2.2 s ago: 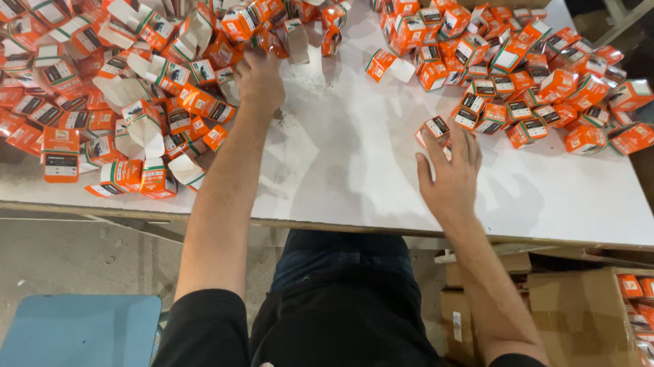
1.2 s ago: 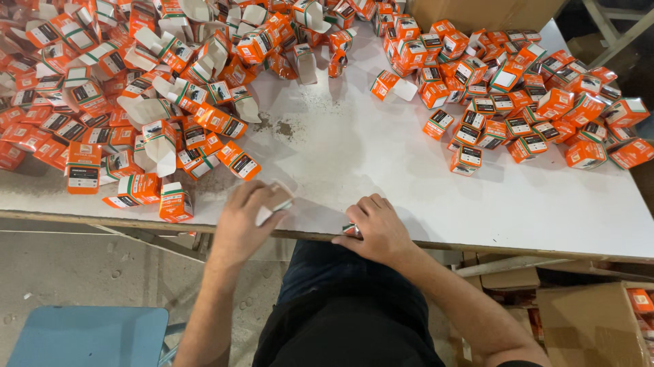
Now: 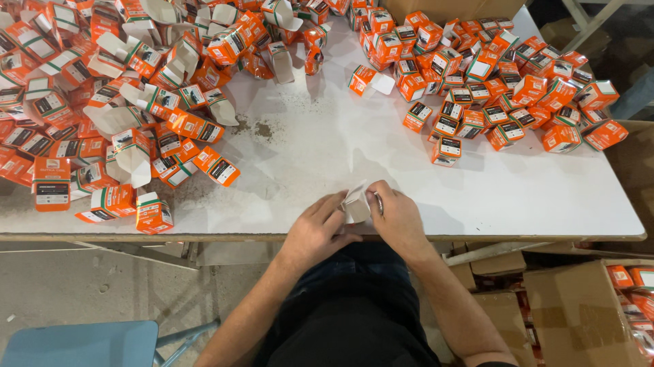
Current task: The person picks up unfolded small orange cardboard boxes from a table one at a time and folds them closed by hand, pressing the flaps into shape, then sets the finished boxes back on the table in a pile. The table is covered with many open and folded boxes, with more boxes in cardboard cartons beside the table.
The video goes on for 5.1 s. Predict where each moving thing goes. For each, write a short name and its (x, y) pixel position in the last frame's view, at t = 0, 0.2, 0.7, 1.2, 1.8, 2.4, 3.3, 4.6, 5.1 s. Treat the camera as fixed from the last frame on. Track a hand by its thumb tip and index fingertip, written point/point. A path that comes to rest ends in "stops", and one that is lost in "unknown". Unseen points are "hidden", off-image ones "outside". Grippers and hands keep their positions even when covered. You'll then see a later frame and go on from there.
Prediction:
small orange cardboard box: (356, 206) (358, 197) (348, 189) (355, 201) (354, 198) (359, 196) (360, 204) (393, 101) (393, 101)
small orange cardboard box: (217, 166) (217, 166) (217, 166) (217, 166) (217, 166) (217, 166) (217, 166) (217, 166) (237, 169)
orange plastic-wrapped part: (378, 205) (384, 195) (358, 186) (358, 202) (356, 199) (362, 197) hidden hidden hidden
orange plastic-wrapped part: hidden hidden hidden hidden hidden hidden hidden (344, 210) (363, 210)
left hand: (351, 232)/(341, 216) (355, 217)/(353, 189) (355, 215)/(348, 178) (359, 218)/(354, 189) (356, 219)/(347, 192) (356, 217)/(356, 203) (356, 220)/(348, 205) (331, 184)/(336, 177) (242, 178)/(248, 155)
right hand: (368, 195)/(372, 191) (372, 204)/(384, 184) (366, 213)/(354, 190) (367, 206)/(364, 194) (362, 212)/(361, 198) (370, 217)/(370, 193) (365, 215)/(364, 206) (341, 211)/(341, 175) (360, 206)/(350, 194)

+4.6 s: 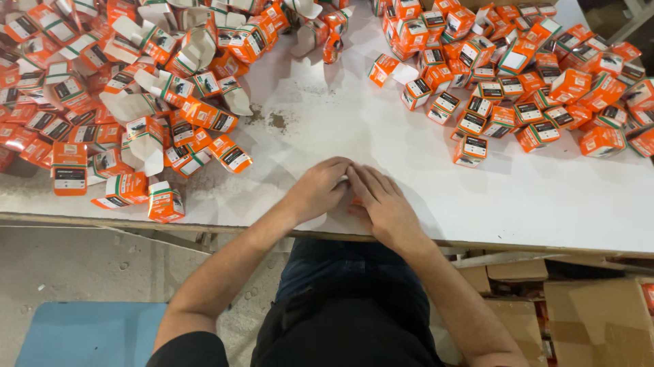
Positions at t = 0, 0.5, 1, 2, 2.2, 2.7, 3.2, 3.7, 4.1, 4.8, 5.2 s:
small orange cardboard box: (231, 154) (250, 160) (361, 192) (368, 188) (361, 191) (363, 189) (367, 189) (375, 178) (370, 180) (369, 193) (368, 190)
orange plastic-wrapped part: (357, 206) (377, 207) (397, 209) (408, 193) (376, 182) (367, 193) (365, 193) (376, 183) hidden hidden hidden
left hand: (345, 179)/(350, 172) (255, 169)/(261, 145) (351, 211)/(362, 190) (366, 210)/(365, 176) (363, 212)/(365, 172) (362, 212)/(365, 178) (361, 210)/(350, 186) (363, 210)/(370, 185) (366, 202)/(369, 186) (368, 206)/(358, 187) (364, 208)/(365, 195)
right hand: (354, 207)/(355, 170) (374, 203)/(364, 190) (379, 196)/(381, 185) (392, 205)/(417, 177) (381, 209)/(379, 186) (373, 205)/(372, 185) (362, 211)/(369, 186) (388, 191)/(397, 167) (377, 197)/(374, 180) (376, 204)/(372, 187) (373, 209)/(370, 193)

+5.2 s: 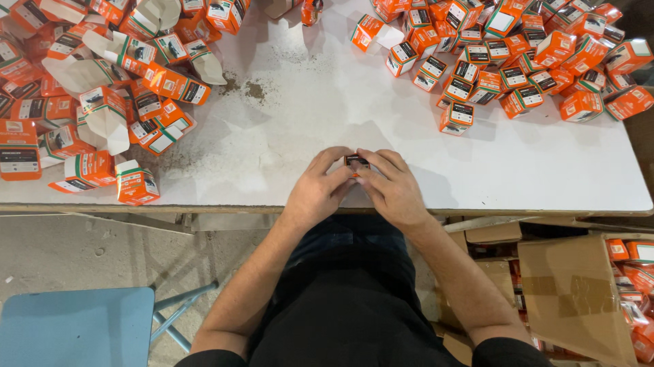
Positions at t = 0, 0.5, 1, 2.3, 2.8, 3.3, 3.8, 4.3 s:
small orange cardboard box: (356, 164) (382, 104) (414, 55) (425, 74) stops
small orange cardboard box: (368, 32) (368, 32) (365, 44) (354, 176) (356, 178) (354, 177) stops
orange plastic-wrapped part: hidden hidden hidden (390, 179) (384, 180) (383, 176) (383, 179) (351, 170)
left hand: (351, 182)/(352, 169) (344, 139)/(361, 104) (365, 54)/(375, 22) (346, 192)/(347, 164) (337, 190)/(342, 179) (328, 186)/(339, 170) (355, 191)/(347, 164) (348, 193)/(350, 152)
right hand: (360, 182)/(356, 166) (371, 121)/(363, 98) (404, 74)/(411, 46) (391, 166)/(381, 159) (370, 169)/(376, 156) (366, 169)/(369, 160) (374, 176)/(386, 163) (363, 186)/(362, 166)

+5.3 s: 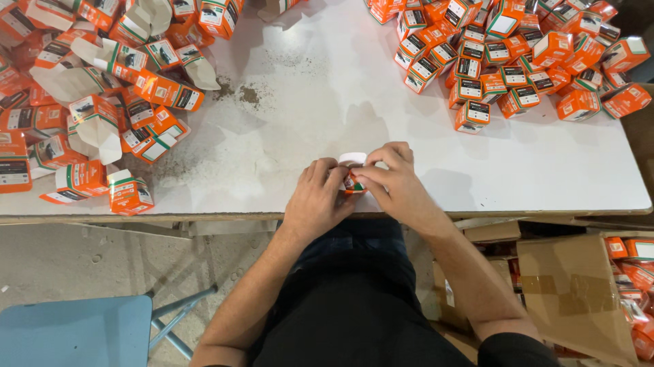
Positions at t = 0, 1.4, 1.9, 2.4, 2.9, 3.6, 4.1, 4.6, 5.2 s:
small orange cardboard box: (353, 176) (363, 187) (363, 183) (440, 87) stops
small orange cardboard box: hidden hidden (161, 54) (174, 29) (251, 110) (276, 175) (300, 173) (360, 170) (348, 183)
orange plastic-wrapped part: hidden hidden hidden hidden hidden hidden (329, 131) (380, 179) (380, 184)
left hand: (352, 198)/(346, 166) (356, 197)/(348, 184) (357, 200)/(358, 186) (222, 43)/(207, 25) (269, 101)/(266, 81) (266, 170)/(271, 155) (315, 186)/(299, 159) (356, 196)/(354, 161) (343, 204)/(336, 180)
right hand: (360, 182)/(355, 172) (365, 198)/(364, 180) (366, 195)/(364, 182) (408, 168)/(419, 145) (380, 178)/(382, 161) (204, 81)/(164, 37) (329, 134)/(324, 124) (365, 170)/(376, 152) (364, 167)/(370, 164)

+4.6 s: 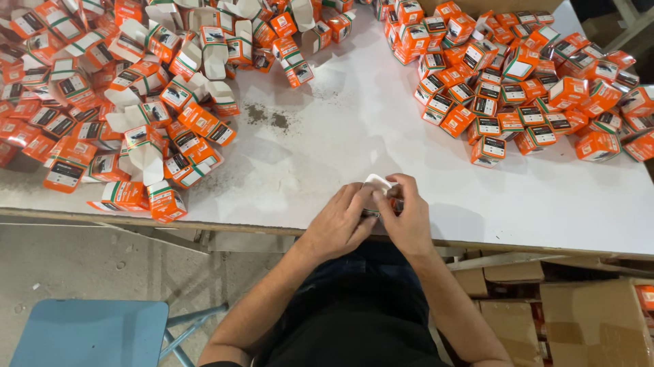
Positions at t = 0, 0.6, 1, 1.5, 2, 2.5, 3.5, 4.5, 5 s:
small orange cardboard box: (377, 192) (365, 204) (368, 197) (364, 200) (369, 196) (374, 193) (373, 194) (375, 197) (374, 201)
orange plastic-wrapped part: (396, 205) (396, 210) (396, 214) (366, 200) (371, 202) (373, 202) (376, 201) hidden hidden
left hand: (372, 219)/(371, 185) (359, 227)/(353, 202) (371, 214)/(368, 183) (374, 215)/(366, 184) (370, 218)/(367, 187) (365, 217)/(370, 195) (367, 217)/(371, 186) (369, 219)/(370, 195) (368, 221)/(369, 194)
right hand: (382, 195)/(394, 179) (382, 193)/(387, 190) (394, 226)/(410, 188) (384, 220)/(368, 194) (375, 194)/(375, 188) (375, 217)/(377, 195) (383, 220)/(380, 192) (394, 187)/(402, 172) (375, 198)/(365, 181)

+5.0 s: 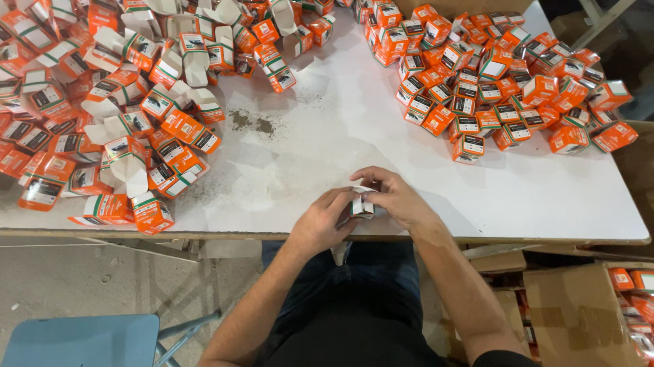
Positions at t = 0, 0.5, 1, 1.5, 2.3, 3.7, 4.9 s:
small orange cardboard box: (362, 202) (360, 206) (363, 210) (360, 205) (400, 83) hidden hidden
small orange cardboard box: (276, 69) (276, 69) (276, 69) (276, 69) (276, 69) (304, 125) (291, 119)
left hand: (357, 222)/(357, 195) (353, 219)/(345, 202) (357, 224)/(350, 200) (358, 222)/(355, 210) (278, 183)/(264, 161) (313, 159)/(303, 136) (181, 182)/(123, 168)
right hand: (363, 198)/(352, 182) (366, 212)/(362, 193) (362, 226)/(364, 203) (364, 225)/(358, 209) (350, 117)/(351, 96) (219, 78)/(200, 41) (325, 8)/outside

